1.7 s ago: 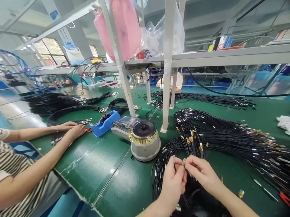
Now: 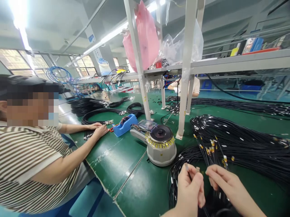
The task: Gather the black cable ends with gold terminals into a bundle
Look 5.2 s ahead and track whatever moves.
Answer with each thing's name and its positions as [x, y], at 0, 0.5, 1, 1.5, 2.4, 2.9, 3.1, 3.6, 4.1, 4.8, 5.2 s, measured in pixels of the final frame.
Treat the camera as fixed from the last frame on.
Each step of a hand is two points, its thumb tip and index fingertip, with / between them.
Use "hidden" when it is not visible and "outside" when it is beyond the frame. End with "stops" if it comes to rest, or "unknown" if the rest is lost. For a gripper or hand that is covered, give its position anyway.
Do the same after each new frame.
bundle of black cables with terminals: [203, 190] [205, 195] [207, 198] [213, 200] [215, 200] [206, 188] [203, 182] [201, 186] [209, 195] stops
small yellow tape piece: hidden hidden hidden hidden hidden hidden hidden [182, 133] [204, 172] stops
left hand: [200, 172]/[196, 176] [209, 179]/[201, 180] [210, 180]/[204, 183] [212, 181]/[215, 190] [217, 188]/[213, 191] [209, 179]/[211, 181] [203, 174]/[202, 174] [202, 172]/[199, 173] [207, 176]/[204, 173] [208, 177]/[205, 174] [208, 178]/[205, 175]
right hand: [208, 170]/[208, 178] [210, 170]/[205, 171] [208, 173]/[209, 179] [209, 175]/[210, 182] [211, 178]/[219, 186] [192, 137]/[191, 139] [176, 131]/[177, 137] [183, 135]/[186, 139] [206, 170]/[207, 178] [209, 173]/[212, 183] [207, 172]/[212, 183]

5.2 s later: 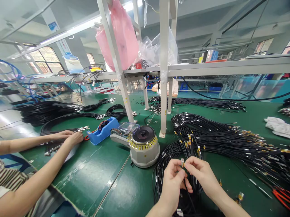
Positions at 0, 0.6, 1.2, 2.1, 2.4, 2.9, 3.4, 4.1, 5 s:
bundle of black cables with terminals: [186, 182] [186, 183] [185, 183] [187, 185] [188, 187] [193, 182] [193, 199] [193, 200] [193, 202]
small yellow tape piece: [183, 164] [183, 164] [183, 165] [184, 166] [185, 166] [191, 167] hidden hidden hidden
left hand: [185, 168]/[183, 166] [185, 167]/[184, 167] [184, 167]/[180, 166] [186, 168]/[187, 173] [187, 169]/[188, 174] [202, 190]/[195, 188] [199, 184]/[196, 191] [189, 173]/[188, 179] [197, 184]/[193, 166]
right hand: [184, 162]/[188, 171] [183, 164]/[188, 171] [186, 161]/[186, 166] [185, 163]/[187, 171] [186, 163]/[184, 167] [191, 162]/[197, 171] [217, 205]/[215, 208] outside/[226, 216] outside

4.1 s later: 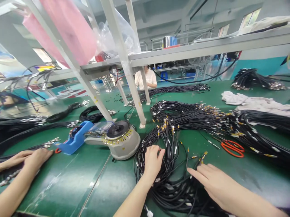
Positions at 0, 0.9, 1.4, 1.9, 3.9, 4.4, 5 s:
bundle of black cables with terminals: [165, 169] [166, 170] [167, 166] [157, 158] [156, 149] [155, 149] [151, 158]
small yellow tape piece: hidden hidden hidden hidden hidden [128, 130] [145, 130]
left hand: [163, 150]/[162, 154] [171, 156]/[167, 143] [175, 151]/[166, 143] [153, 150]/[164, 159] [156, 140]/[157, 143] [159, 148]/[159, 142] [153, 142]/[153, 146]
right hand: [209, 182]/[188, 170] [207, 216]/[193, 195] [195, 172]/[194, 176] [148, 184]/[156, 186] unknown

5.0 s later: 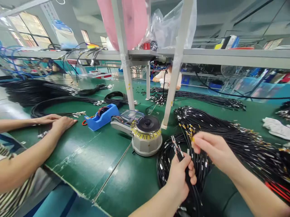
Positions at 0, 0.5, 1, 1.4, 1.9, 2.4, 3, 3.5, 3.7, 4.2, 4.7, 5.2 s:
bundle of black cables with terminals: [187, 172] [201, 168] [199, 167] [203, 170] [198, 168] [198, 168] [197, 168] [191, 169] [195, 170] [201, 172] [198, 173] [199, 174]
small yellow tape piece: [193, 139] [208, 158] [205, 156] [215, 144] [205, 158] [204, 158] [204, 158] [196, 156] [203, 160] [207, 158] [200, 156] [204, 158]
left hand: [192, 155]/[188, 157] [211, 157]/[204, 161] [208, 156]/[203, 159] [213, 162]/[207, 163] [208, 159]/[201, 161] [211, 160]/[202, 163] [211, 162]/[203, 164] [197, 155]/[195, 162] [200, 156]/[198, 163] [213, 164]/[201, 164] [206, 160]/[198, 163] [205, 160]/[197, 163]
right hand: [193, 137]/[196, 148] [210, 158]/[214, 170] [208, 156]/[209, 161] [210, 152]/[211, 145] [209, 157]/[213, 168] [207, 158]/[210, 169] [206, 158]/[210, 169] [208, 155]/[207, 165] [213, 155]/[205, 156] [211, 156]/[211, 163] [210, 154]/[211, 163] [209, 156]/[210, 164]

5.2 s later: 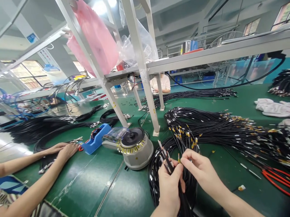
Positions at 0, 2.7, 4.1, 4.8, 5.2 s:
bundle of black cables with terminals: [175, 178] [171, 171] [178, 177] [176, 175] [175, 176]
small yellow tape piece: hidden hidden [186, 144] [183, 163] [182, 163]
left hand: [181, 162]/[177, 166] [178, 160]/[176, 159] [185, 166]/[185, 162] [185, 166]/[182, 166] [185, 166]/[182, 167]
right hand: [182, 157]/[185, 166] [185, 154]/[187, 158] [188, 158]/[187, 143] [183, 163]/[188, 172] [183, 162]/[188, 173]

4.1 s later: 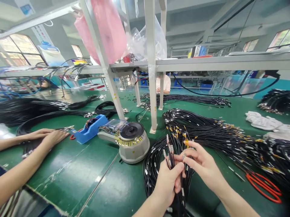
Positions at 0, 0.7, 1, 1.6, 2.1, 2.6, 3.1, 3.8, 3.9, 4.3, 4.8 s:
bundle of black cables with terminals: [175, 172] [173, 170] [173, 171] [172, 171] [170, 170] [172, 172] [172, 170] [173, 170] [173, 170] [179, 172] [166, 163]
small yellow tape piece: [186, 143] [181, 160] [181, 160] [181, 160] [176, 160] [179, 161] [179, 159] [179, 159] [180, 160] hidden hidden
left hand: [183, 162]/[182, 159] [183, 162]/[179, 163] [183, 162]/[180, 163] [184, 162]/[179, 164] [173, 153]/[172, 159] [180, 161]/[175, 162] [180, 161]/[177, 163] [180, 161]/[177, 166] [180, 162]/[178, 166] [189, 168]/[191, 181] [169, 149]/[169, 154]
right hand: [186, 155]/[186, 142] [182, 159]/[185, 168] [181, 159]/[185, 169] [181, 159]/[185, 168] [179, 156]/[181, 166] [181, 157]/[183, 165] [179, 155]/[181, 162] [188, 150]/[183, 147] [186, 156]/[179, 151] [187, 163]/[190, 170] [193, 137]/[191, 135]

